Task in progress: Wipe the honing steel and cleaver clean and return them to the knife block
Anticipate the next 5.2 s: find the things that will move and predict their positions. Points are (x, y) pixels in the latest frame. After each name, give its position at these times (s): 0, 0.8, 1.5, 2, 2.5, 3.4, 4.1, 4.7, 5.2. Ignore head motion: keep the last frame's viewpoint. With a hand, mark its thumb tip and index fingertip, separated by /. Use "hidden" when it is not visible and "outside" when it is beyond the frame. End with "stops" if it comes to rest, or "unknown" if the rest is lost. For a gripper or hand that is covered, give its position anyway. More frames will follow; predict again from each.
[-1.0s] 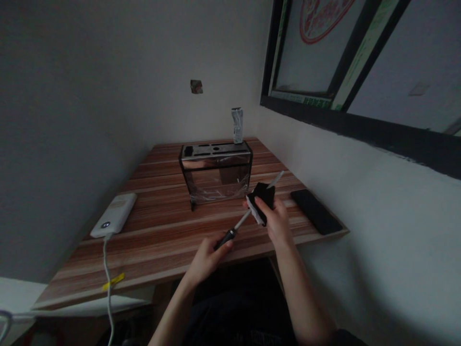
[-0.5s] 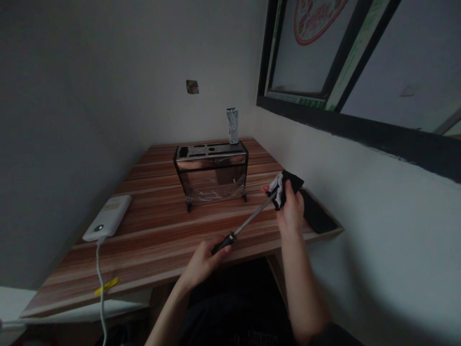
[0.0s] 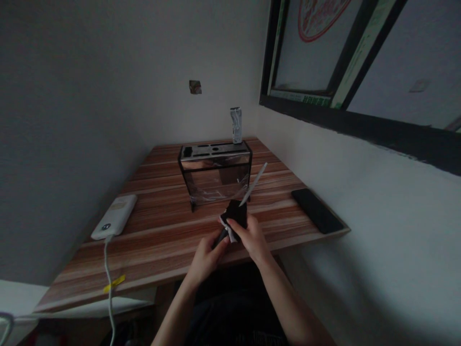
honing steel with black handle: (242, 202) (253, 216) (245, 202) (249, 204) (254, 218) (245, 203) (254, 219) (248, 218) (251, 207)
black and white cloth: (235, 217) (276, 194) (238, 216) (258, 206) (280, 195) (238, 217) (275, 201) (262, 206) (264, 205)
left hand: (229, 237)/(228, 244) (236, 243)/(235, 248) (231, 238)/(230, 244) (233, 239)/(232, 246) (237, 244)/(237, 248) (232, 239)/(231, 244) (237, 244)/(235, 250) (235, 243)/(236, 247) (235, 241)/(235, 244)
right hand: (228, 219)/(227, 212) (271, 191)/(268, 189) (232, 218)/(231, 212) unknown

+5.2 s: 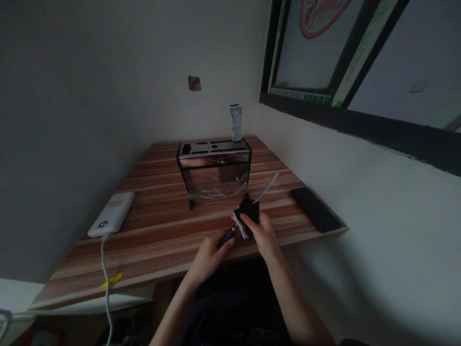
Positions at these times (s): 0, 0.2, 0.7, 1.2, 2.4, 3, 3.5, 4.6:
honing steel with black handle: (251, 206) (249, 215) (254, 218) (250, 205) (250, 215) (248, 204) (255, 216) (251, 216)
black and white cloth: (263, 203) (264, 203) (288, 191) (246, 212) (269, 197) (243, 215) (282, 191) (269, 199)

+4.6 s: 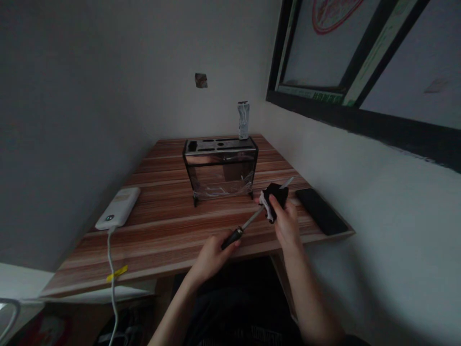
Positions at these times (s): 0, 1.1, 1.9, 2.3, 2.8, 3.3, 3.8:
black and white cloth: (274, 199) (244, 218) (288, 191) (286, 193) (245, 219) (262, 212) (298, 191)
right hand: (269, 196)/(265, 194) (237, 222)/(234, 216) (286, 186)/(280, 185) (286, 187)/(279, 187) (239, 221)/(236, 216) (257, 209)/(251, 209) (297, 185)/(291, 185)

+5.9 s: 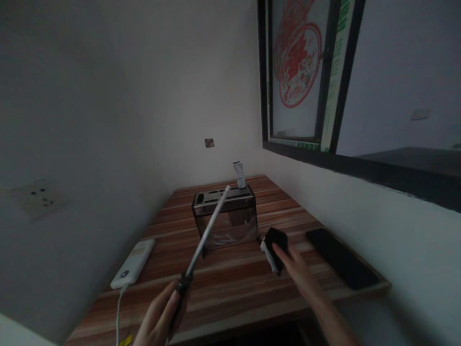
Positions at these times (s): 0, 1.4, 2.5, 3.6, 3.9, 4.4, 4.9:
honing steel with black handle: hidden (171, 164) (203, 159) (213, 166) (219, 179) (221, 189) (222, 193)
black and white cloth: (274, 248) (249, 285) stops
right hand: (276, 244)/(274, 240) (256, 208)/(259, 198) (249, 220)/(249, 204) stops

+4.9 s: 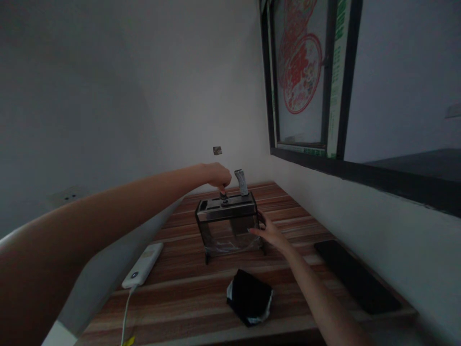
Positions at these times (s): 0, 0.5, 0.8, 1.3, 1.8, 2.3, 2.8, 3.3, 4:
cleaver with pale wrapped handle: (243, 189) (243, 189) (243, 189) (243, 189) (243, 189) (243, 189) (243, 189) (244, 176) (245, 178)
left hand: (223, 194)/(220, 191) (224, 197)/(220, 193) (225, 198)/(221, 193) (225, 200)/(223, 194) (236, 185)/(229, 182) (182, 196)/(189, 201) (189, 230)/(196, 230) (201, 233)/(201, 231) (203, 234)/(202, 232)
right hand: (250, 230)/(253, 209) (250, 230)/(253, 209) (250, 230)/(253, 209) (250, 230)/(253, 209) (251, 230)/(254, 209) (259, 218)/(264, 204) (246, 188)/(239, 184) (238, 193)/(240, 195) (243, 191)/(248, 193)

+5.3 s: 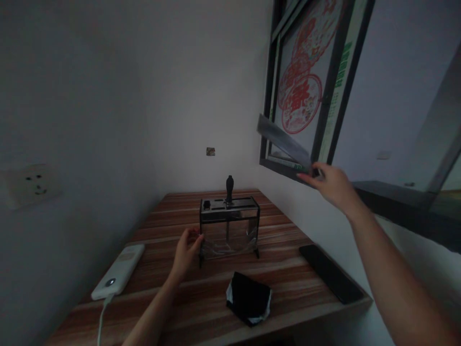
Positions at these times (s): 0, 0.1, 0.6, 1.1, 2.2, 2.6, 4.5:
black and white cloth: (249, 298) (249, 298) (249, 298) (251, 296) (251, 308) (228, 284) (248, 327)
cleaver with pale wrapped handle: (290, 149) (299, 173) (280, 255) (284, 260) (283, 262) (273, 267) (236, 284)
left hand: (203, 235)/(200, 232) (203, 236)/(199, 231) (226, 276)/(224, 270) (246, 290)/(239, 272) (243, 303)/(236, 287) (223, 282)/(221, 279) outside/(269, 332)
right hand: (296, 174)/(308, 177) (299, 207)/(303, 217) (291, 296)/(296, 323) (298, 306)/(305, 334) (294, 304)/(301, 329) (286, 312)/(294, 335) outside

